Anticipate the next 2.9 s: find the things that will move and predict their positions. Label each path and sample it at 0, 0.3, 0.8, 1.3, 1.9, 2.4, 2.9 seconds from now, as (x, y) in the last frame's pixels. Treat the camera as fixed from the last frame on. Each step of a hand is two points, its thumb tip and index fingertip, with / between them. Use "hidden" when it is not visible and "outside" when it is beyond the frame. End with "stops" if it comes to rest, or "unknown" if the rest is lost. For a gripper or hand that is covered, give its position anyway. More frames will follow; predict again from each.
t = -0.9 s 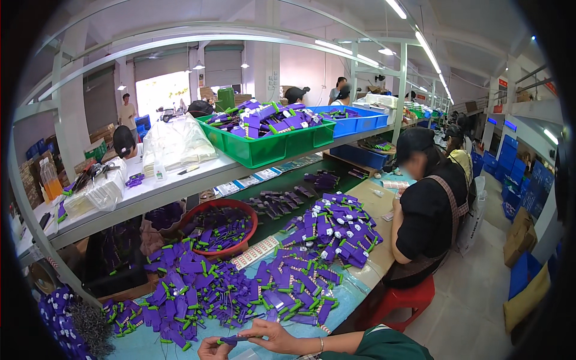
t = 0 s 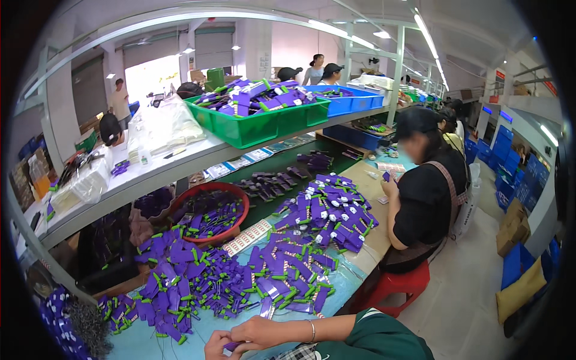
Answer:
purple flat toy part with green end: (232, 346) (232, 351) (234, 352) (175, 345) (182, 342) (209, 338) (238, 343)
small purple plastic piece: hidden hidden hidden hidden hidden (240, 322) (238, 335)
left hand: (239, 350)/(236, 348) (240, 359)/outside outside (176, 342)/(173, 335) (175, 338)/(179, 333) (206, 334)/(211, 331) (245, 341)/(245, 341)
right hand: (238, 345)/(237, 337) (244, 351)/(250, 344) (248, 348)/(254, 339) (255, 278)/(257, 277) (231, 281)/(231, 279) (238, 322)/(236, 320) (239, 338)/(239, 333)

